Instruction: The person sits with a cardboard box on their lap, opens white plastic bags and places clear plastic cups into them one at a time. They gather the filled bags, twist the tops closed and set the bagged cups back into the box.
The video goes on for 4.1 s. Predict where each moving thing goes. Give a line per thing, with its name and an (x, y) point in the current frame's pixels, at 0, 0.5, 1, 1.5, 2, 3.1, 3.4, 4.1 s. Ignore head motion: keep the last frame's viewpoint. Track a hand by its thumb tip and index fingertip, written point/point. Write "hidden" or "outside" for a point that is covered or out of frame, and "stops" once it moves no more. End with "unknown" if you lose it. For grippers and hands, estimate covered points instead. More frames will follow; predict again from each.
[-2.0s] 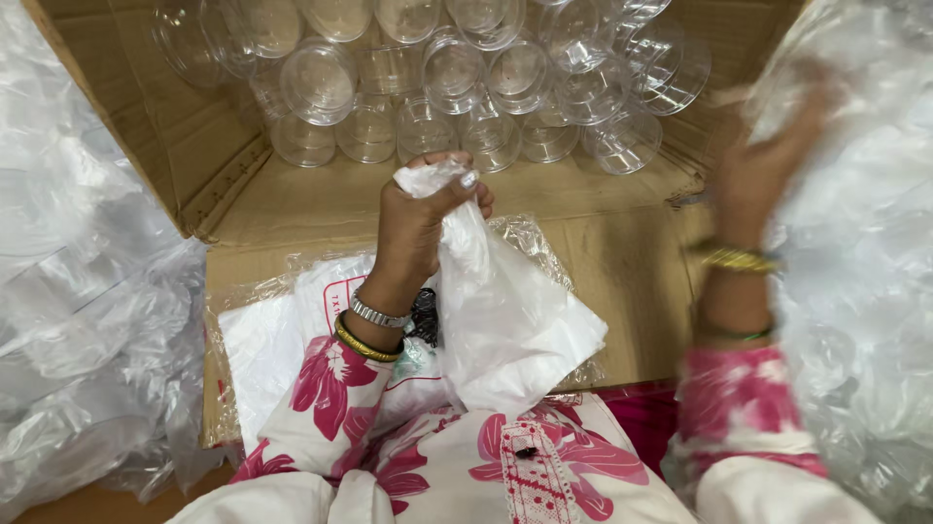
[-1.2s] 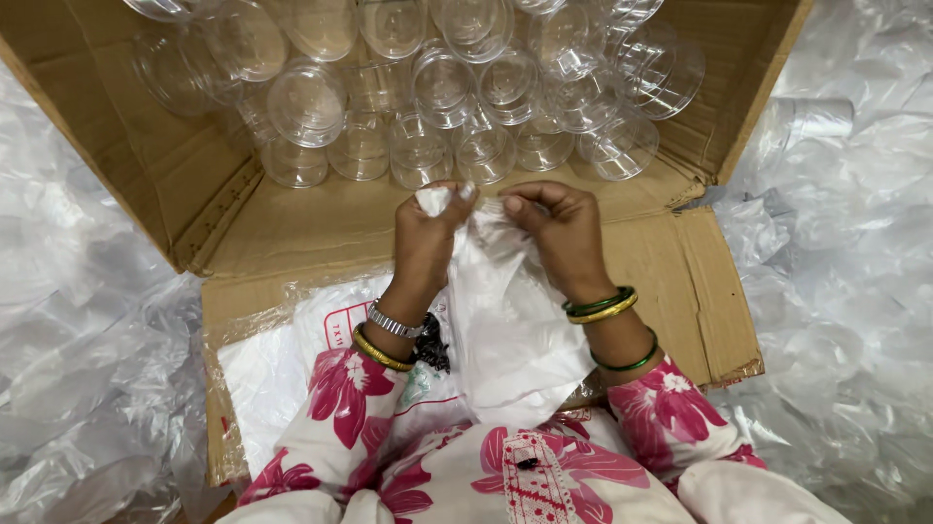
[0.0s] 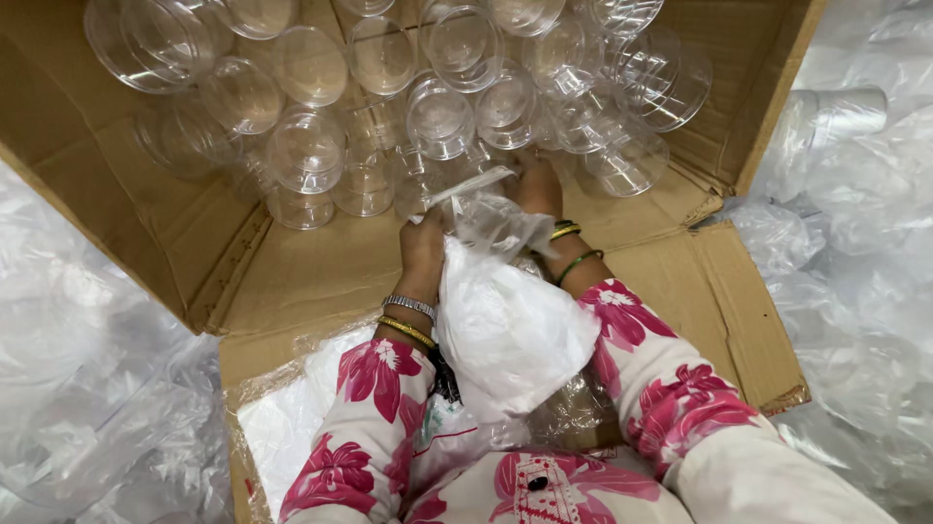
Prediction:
bunch of white plastic bags: (507, 327) (510, 320) (529, 375) (533, 364) (524, 367) (502, 361) (486, 369) (492, 315)
thin translucent plastic bag: (496, 215) (496, 199) (567, 240) outside hidden hidden hidden hidden
clear plastic cup: (474, 189) (482, 215) (621, 358) (929, 146) hidden hidden hidden hidden
thin translucent plastic bag: hidden hidden hidden hidden hidden (483, 280) (496, 249) (412, 205)
left hand: (437, 205)/(443, 210) (441, 200)/(448, 211) (480, 216)/(484, 204) (488, 243)/(488, 214) (470, 216)/(480, 191) (427, 224)/(429, 222) (418, 214)/(434, 224) (417, 199)/(413, 199)
right hand: (504, 177)/(511, 160) (499, 178)/(497, 164) (566, 220)/(552, 217) outside (496, 243)/(499, 233) (495, 206)/(493, 227) (509, 150)/(498, 169) (457, 175)/(452, 156)

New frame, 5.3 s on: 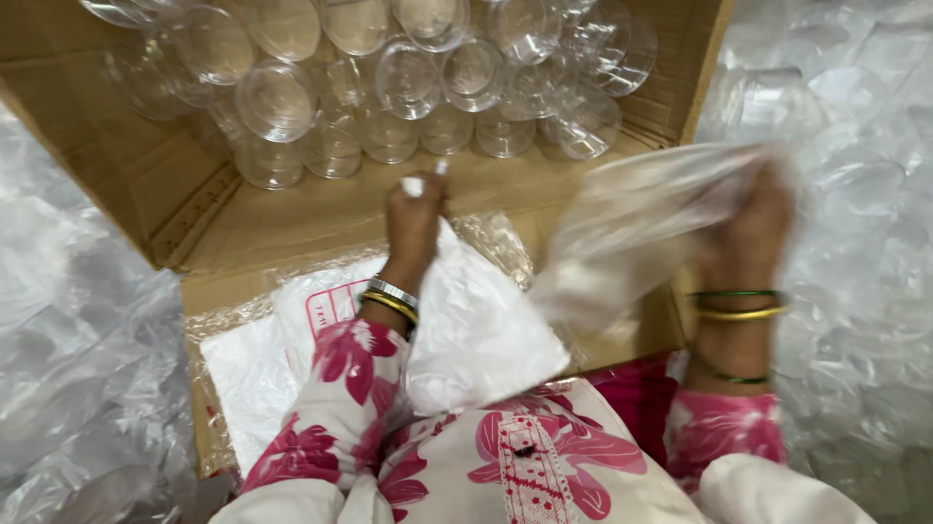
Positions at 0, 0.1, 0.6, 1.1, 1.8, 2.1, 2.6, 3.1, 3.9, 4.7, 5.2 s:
bunch of white plastic bags: (474, 327) (466, 323) (447, 339) (449, 344) (474, 331) (481, 329) (485, 330) (475, 321) (481, 353) (468, 322) (457, 317)
thin translucent plastic bag: (649, 226) (741, 215) hidden hidden hidden hidden hidden hidden hidden hidden hidden
clear plastic cup: (590, 284) (664, 238) hidden hidden hidden hidden hidden hidden hidden hidden hidden
thin translucent plastic bag: hidden hidden hidden hidden hidden hidden hidden hidden (491, 259) (467, 205) (405, 159)
clear plastic cup: hidden hidden hidden hidden hidden hidden hidden hidden (427, 175) (433, 187) (436, 193)
left hand: (442, 173)/(447, 189) (425, 174)/(428, 187) (414, 185)/(415, 207) (427, 205)/(418, 217) (426, 197)/(436, 183) (463, 205)/(457, 187) (465, 210)/(459, 183) (439, 199)/(432, 184) (458, 225)/(442, 214) (414, 183)/(411, 177) (389, 173)/(395, 164)
right hand: (764, 167)/(746, 171) (930, 167)/(899, 187) (712, 298)/(821, 301) (740, 127)/(824, 81) (570, 28)/(622, 9) (519, 61)/(549, 20) (575, 34)/(638, 1) (414, 153)/(420, 130) (501, 197)/(501, 189) (490, 126)/(496, 111) (458, 166)/(454, 153)

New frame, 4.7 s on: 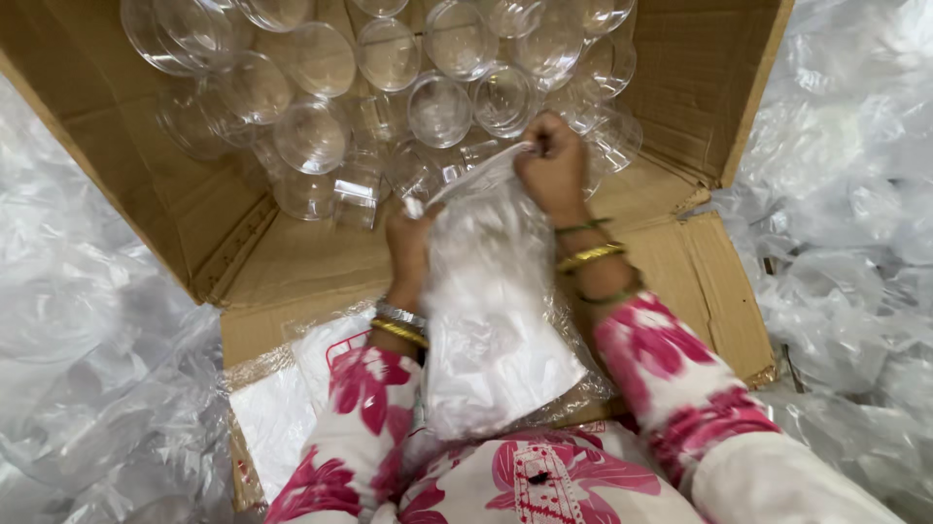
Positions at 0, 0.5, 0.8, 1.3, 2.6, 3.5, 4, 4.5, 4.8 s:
bunch of white plastic bags: (493, 349) (482, 344) (484, 371) (493, 366) (487, 373) (478, 307) (465, 297) (464, 394) (469, 377)
thin translucent plastic bag: (493, 233) (431, 187) (475, 233) (756, 204) hidden hidden hidden hidden hidden
clear plastic cup: (459, 216) (462, 221) (506, 262) (715, 220) hidden hidden hidden hidden hidden
thin translucent plastic bag: hidden hidden hidden hidden (473, 286) (417, 226) (433, 215) (500, 285) (583, 325)
clear plastic cup: (413, 172) (413, 172) (413, 172) (413, 172) (413, 172) (413, 172) (426, 204) (486, 278) (604, 408)
left hand: (440, 210)/(437, 204) (415, 201)/(421, 191) (454, 225)/(458, 223) (485, 251)/(475, 211) (430, 242)/(429, 242) (414, 205)/(412, 208) (410, 198)/(409, 198) (429, 206)/(450, 200) (484, 236)/(476, 218)
right hand: (516, 156)/(522, 142) (484, 193)/(480, 182) (525, 217)/(499, 205) (885, 165)/(877, 163) (491, 239)/(487, 239) (448, 182)/(435, 157) (461, 168)/(459, 156) (480, 236)/(482, 240) (618, 245)/(630, 272)

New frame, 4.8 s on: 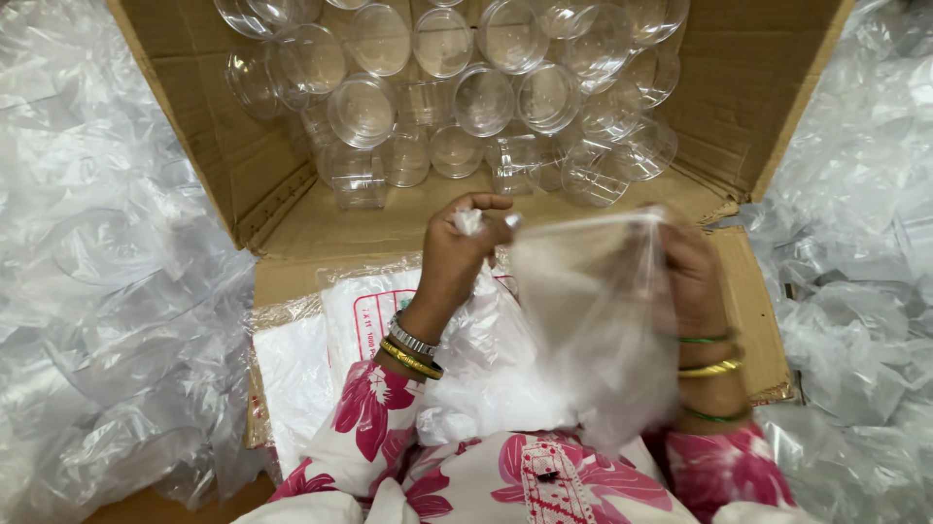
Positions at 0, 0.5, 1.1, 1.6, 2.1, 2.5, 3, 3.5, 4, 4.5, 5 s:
bunch of white plastic bags: (481, 357) (505, 351) (497, 326) (485, 330) (473, 342) (432, 292) (417, 311) (438, 354) (502, 351) (494, 363) (486, 368)
thin translucent plastic bag: (598, 320) (900, 136) hidden hidden hidden hidden hidden hidden hidden hidden hidden
thin translucent plastic bag: hidden hidden hidden (467, 262) (443, 234) (421, 185) (349, 198) (607, 319) outside hidden hidden
clear plastic cup: (359, 178) (359, 178) (359, 178) (359, 178) (359, 178) (359, 178) (316, 200) (606, 384) hidden hidden hidden
left hand: (511, 222)/(506, 204) (503, 217)/(510, 195) (456, 220)/(443, 204) (440, 216)/(435, 217) (376, 230)/(388, 230) (373, 199)/(371, 189) (347, 205)/(356, 196) (471, 209)/(475, 194) (510, 217)/(505, 168) (493, 226)/(476, 220) (503, 199)/(520, 224)
right hand: (641, 245)/(651, 273) (869, 154)/(902, 117) (502, 205)/(494, 197) (486, 199)/(485, 227) (482, 130)/(468, 146) (438, 180)/(437, 178) (426, 160)/(419, 174) (663, 230)/(640, 227) outside (554, 219)/(552, 212) (603, 179)/(597, 197)

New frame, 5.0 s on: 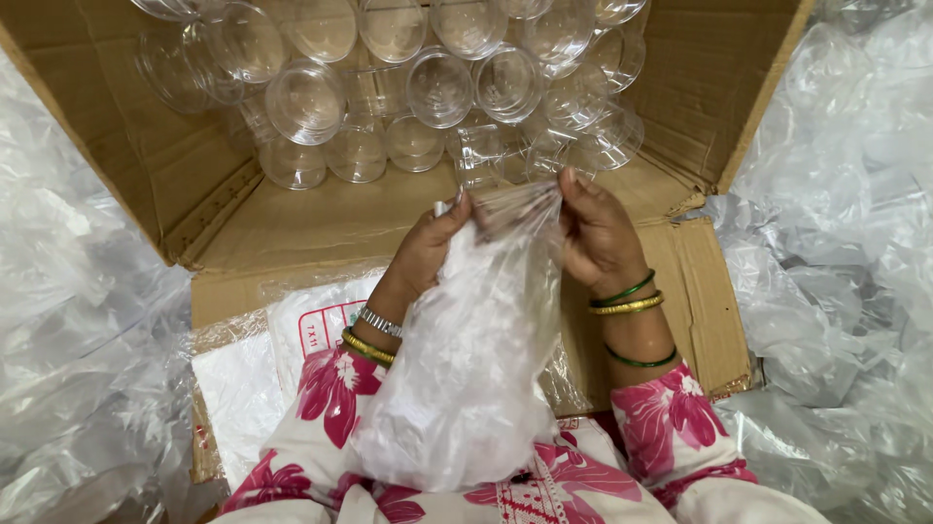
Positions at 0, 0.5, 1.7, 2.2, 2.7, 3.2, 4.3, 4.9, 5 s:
bunch of white plastic bags: (452, 371) (478, 301) (480, 346) (487, 345) (487, 343) (517, 346) (500, 353) (504, 361) (495, 362)
thin translucent plastic bag: (503, 255) (441, 222) (690, 273) hidden hidden hidden hidden hidden hidden
clear plastic cup: (478, 154) (478, 154) (661, 318) hidden hidden hidden hidden hidden hidden
left hand: (463, 192)/(482, 217) (453, 193)/(451, 196) (500, 222)/(501, 181) (506, 230)/(503, 191) (485, 193)/(502, 205) (564, 226)/(564, 190) (558, 249)/(553, 221) (549, 258)/(546, 256) (542, 271)/(544, 265)
right hand: (566, 169)/(560, 189) (508, 180)/(511, 144) (806, 225)/(786, 235) (561, 231)/(559, 201) (585, 229)/(575, 244) (683, 198)/(670, 211) (596, 213)/(596, 212) (575, 212)/(567, 222) (571, 216)/(554, 233)

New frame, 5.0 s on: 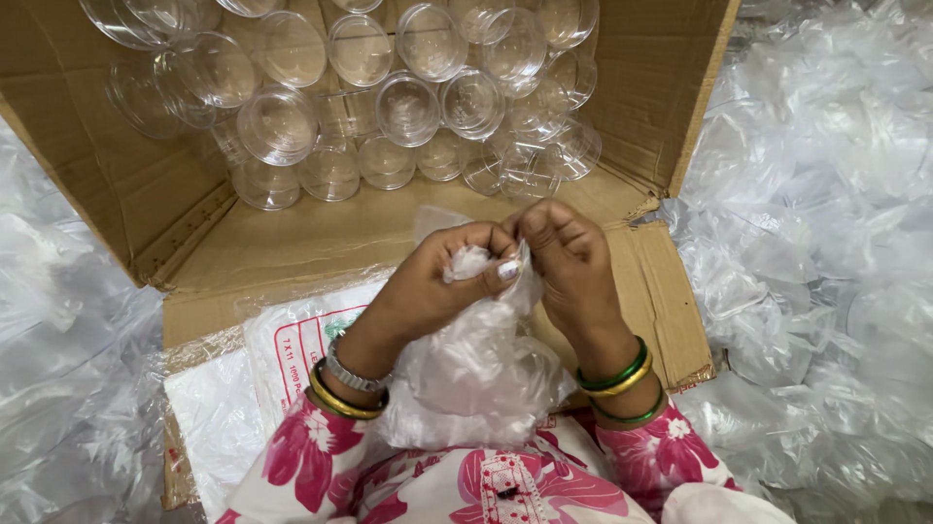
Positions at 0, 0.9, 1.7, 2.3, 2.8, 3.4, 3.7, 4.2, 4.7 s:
bunch of white plastic bags: (469, 364) (473, 377) (492, 324) (489, 331) (459, 374) (446, 360) (442, 366) (415, 361) (436, 368)
thin translucent plastic bag: hidden (509, 312) (549, 261) (584, 263) (596, 340) hidden hidden hidden hidden
clear plastic cup: (528, 173) (528, 173) (559, 208) (576, 228) (618, 361) hidden hidden hidden hidden
thin translucent plastic bag: hidden hidden (580, 177) (573, 144) (569, 225) (541, 250) (494, 251) (456, 268) (481, 325)
left hand: (509, 272)/(511, 268) (502, 288)/(498, 291) (489, 195)/(473, 180) (484, 185)/(484, 184) (486, 238)/(500, 218) (460, 183)/(457, 177) (452, 202)/(440, 201) (426, 210)/(419, 199) (437, 225)/(434, 216)
right hand: (534, 220)/(520, 238) (518, 252)/(520, 254) (547, 219)/(547, 217) (557, 225)/(549, 226) (600, 266)/(583, 269) (702, 196)/(673, 152) (495, 229)/(487, 228) (478, 286)/(473, 295) (478, 240)/(483, 211)

